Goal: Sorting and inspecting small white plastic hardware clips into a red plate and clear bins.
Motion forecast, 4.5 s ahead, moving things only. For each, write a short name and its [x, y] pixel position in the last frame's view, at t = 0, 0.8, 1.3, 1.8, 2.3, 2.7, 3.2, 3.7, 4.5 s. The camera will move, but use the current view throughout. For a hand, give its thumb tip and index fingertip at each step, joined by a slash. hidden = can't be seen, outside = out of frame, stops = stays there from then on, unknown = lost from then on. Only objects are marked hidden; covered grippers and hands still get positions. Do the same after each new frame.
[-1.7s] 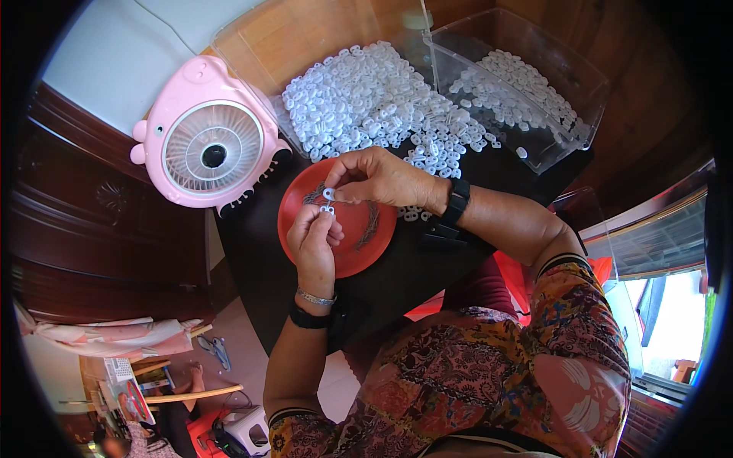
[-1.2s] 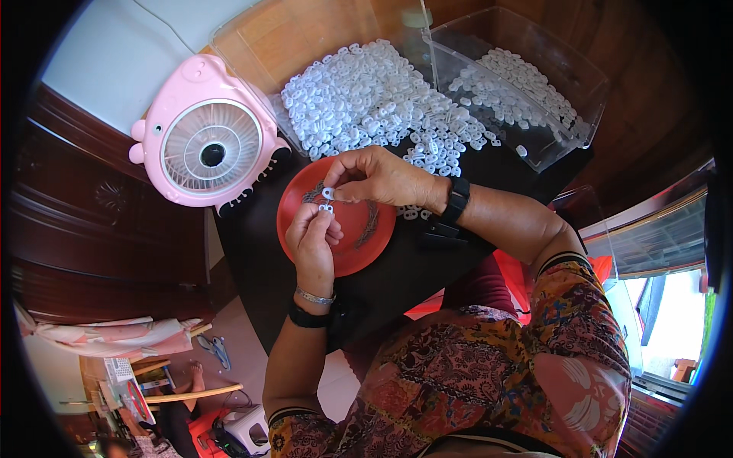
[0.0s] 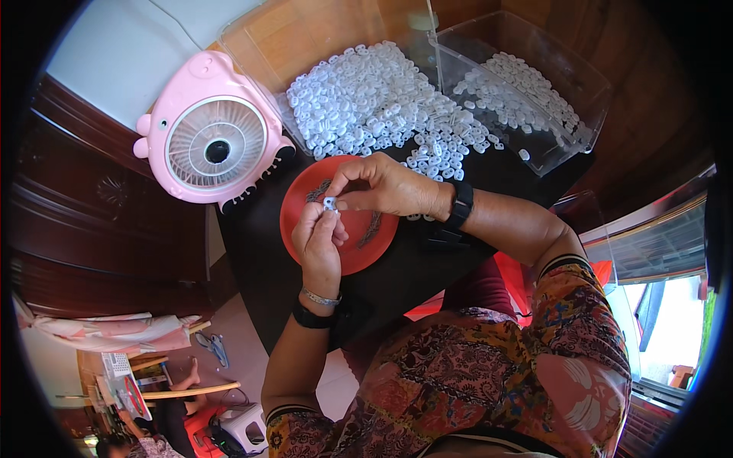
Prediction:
left hand: [328, 210]/[336, 218] [325, 209]/[337, 210] [320, 206]/[336, 204] [317, 208]/[336, 204] [321, 209]/[340, 212] [303, 206]/[322, 207] [322, 191]/[332, 200] [290, 186]/[302, 197] [294, 192]/[305, 200]
right hand: [341, 209]/[334, 200] [343, 221]/[329, 204] [347, 220]/[329, 202] [345, 226]/[327, 208] [345, 226]/[335, 212] [393, 98]/[391, 85] [429, 166]/[427, 153] [425, 158]/[424, 157] [412, 148]/[417, 148]

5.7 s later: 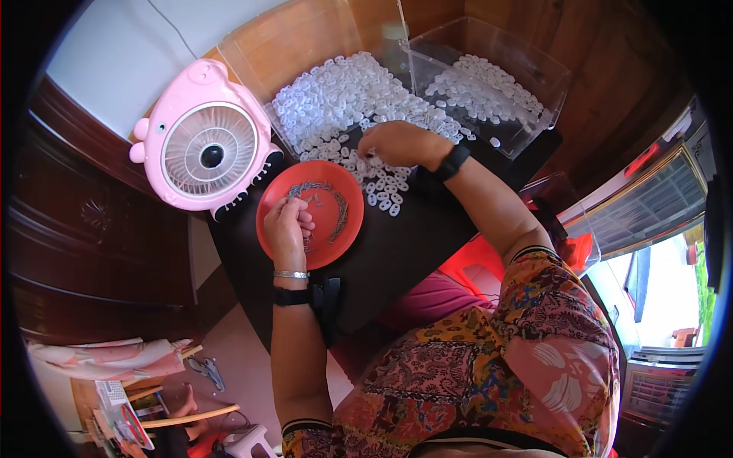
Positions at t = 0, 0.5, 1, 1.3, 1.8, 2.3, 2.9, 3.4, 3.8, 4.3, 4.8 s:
small white plastic clip half: hidden hidden hidden hidden hidden hidden hidden hidden hidden [345, 223] [358, 287]
left hand: [294, 198]/[303, 204] [297, 199]/[306, 205] [333, 226]/[342, 233] [334, 245]/[347, 249] [319, 271]/[333, 270] [328, 281]/[343, 279] [323, 304]/[325, 297] [318, 302]/[323, 295] [330, 300]/[334, 293] [332, 281]/[345, 276] [347, 283]/[359, 284]
right hand: [379, 154]/[362, 154] [374, 140]/[362, 131] [439, 169]/[435, 159] [426, 196]/[419, 185] [420, 174]/[416, 169] [414, 180]/[407, 167] [378, 205]/[380, 177] [392, 153]/[391, 149] [369, 166]/[366, 163] [359, 223]/[353, 219] [366, 283]/[362, 282]

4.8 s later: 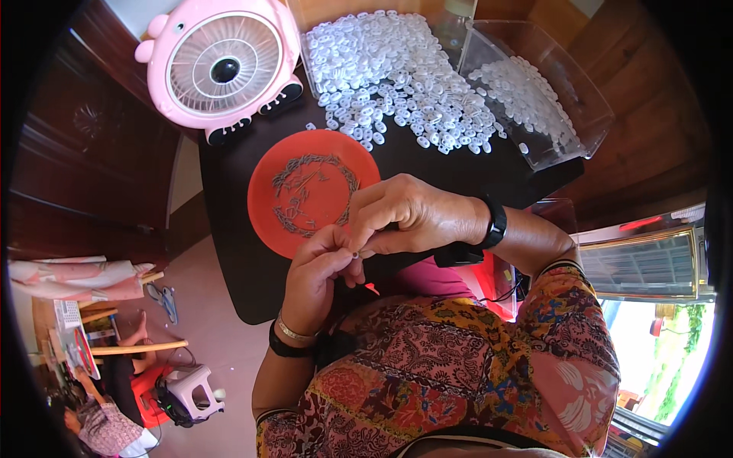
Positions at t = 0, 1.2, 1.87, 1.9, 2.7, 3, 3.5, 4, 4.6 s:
small white plastic clip half: [354, 254] [285, 254] [291, 253] [292, 253] [314, 237] [316, 238] [314, 239] [311, 240] [317, 230]
left hand: [342, 246]/[353, 250] [280, 256]/[291, 261] [288, 256]/[298, 259] [288, 255]/[299, 259] [311, 239]/[321, 247] [313, 240]/[323, 248] [315, 240]/[320, 250] [306, 241]/[315, 250] [312, 233]/[325, 235]
right hand: [364, 252]/[361, 250] [333, 209]/[333, 201] [325, 209]/[326, 207] [326, 208]/[326, 206] [317, 220]/[318, 221] [317, 230]/[320, 234] [318, 239]/[327, 235] [379, 134]/[382, 128] [344, 182]/[325, 170]

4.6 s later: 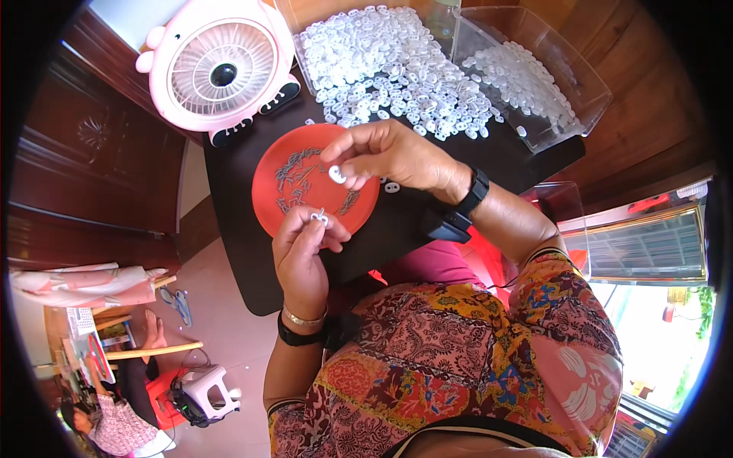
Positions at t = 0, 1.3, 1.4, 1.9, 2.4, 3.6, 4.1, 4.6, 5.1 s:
small white plastic clip half: [320, 218] [316, 213] [317, 213] [317, 212] [318, 212] [325, 210] [331, 203] [338, 196] hidden
small white plastic clip half: [337, 174] [321, 195] [322, 195] [320, 195] [318, 205] [325, 206] [331, 200] [338, 193] hidden
left hand: [315, 220]/[328, 222] [315, 214]/[319, 224] [316, 214]/[320, 225] [317, 213]/[320, 224] [319, 214]/[322, 225] [310, 204]/[332, 203] [309, 211]/[330, 208] [311, 212]/[334, 208] [210, 409]/[200, 384]
right hand: [344, 171]/[326, 160] [331, 198]/[324, 191] [331, 198]/[324, 192] [331, 199]/[324, 192] [329, 209]/[323, 203] [332, 220]/[320, 198] [332, 226]/[330, 210] [349, 194]/[344, 180] [496, 35]/[497, 21]

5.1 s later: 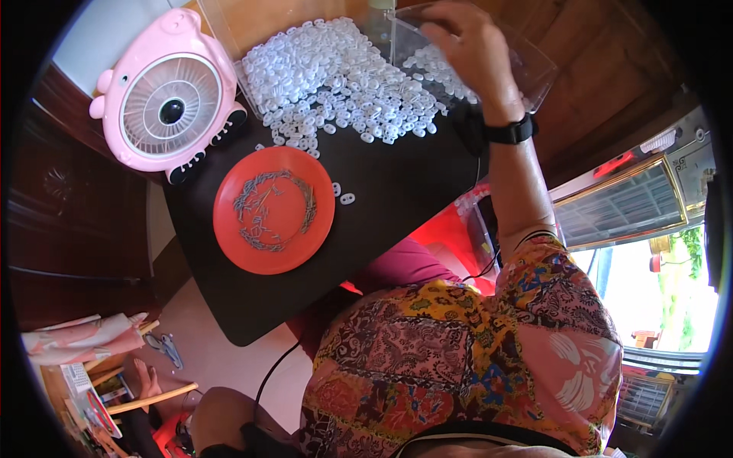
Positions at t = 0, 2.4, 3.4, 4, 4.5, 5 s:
right hand: [428, 28]/[429, 15] [358, 114]/[360, 112] [332, 127]/[331, 118] [344, 125]/[348, 126] [329, 106]/[330, 106] [329, 114]/[326, 114]

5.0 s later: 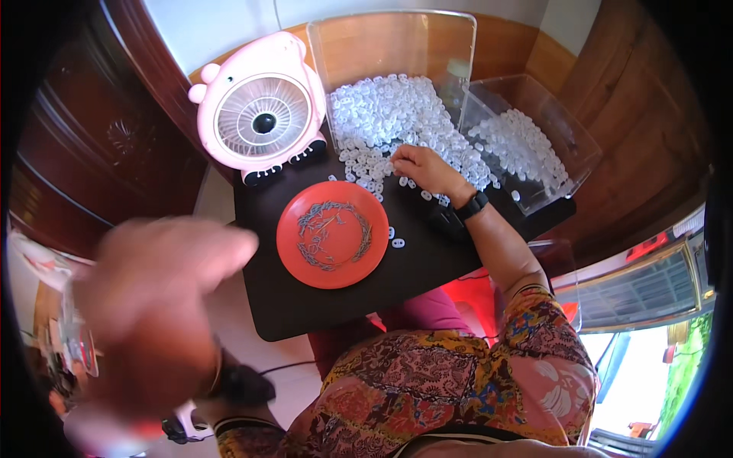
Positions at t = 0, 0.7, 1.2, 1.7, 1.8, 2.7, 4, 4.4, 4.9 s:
red plastic plate: [332, 235] [332, 235] [332, 235] [332, 235] [332, 235] [332, 235] [332, 235] [332, 235] [347, 208]
small white plastic clip half: hidden hidden hidden hidden hidden [320, 195] [321, 206] [312, 205] [308, 204]
left hand: [163, 256]/[208, 196] [309, 188]/[326, 194] [302, 196]/[320, 200] [304, 193]/[319, 198] [305, 194]/[320, 199] [318, 201]/[331, 206] [316, 206]/[324, 214] [307, 206]/[313, 213] [304, 206]/[308, 213]
right hand: [394, 164]/[391, 164] [406, 163]/[408, 162] [415, 181]/[417, 180] [411, 180]/[416, 173] [416, 177]/[418, 173] [326, 195]/[325, 198] [331, 209]/[327, 203] [345, 211]/[344, 206] [346, 225]/[339, 216]

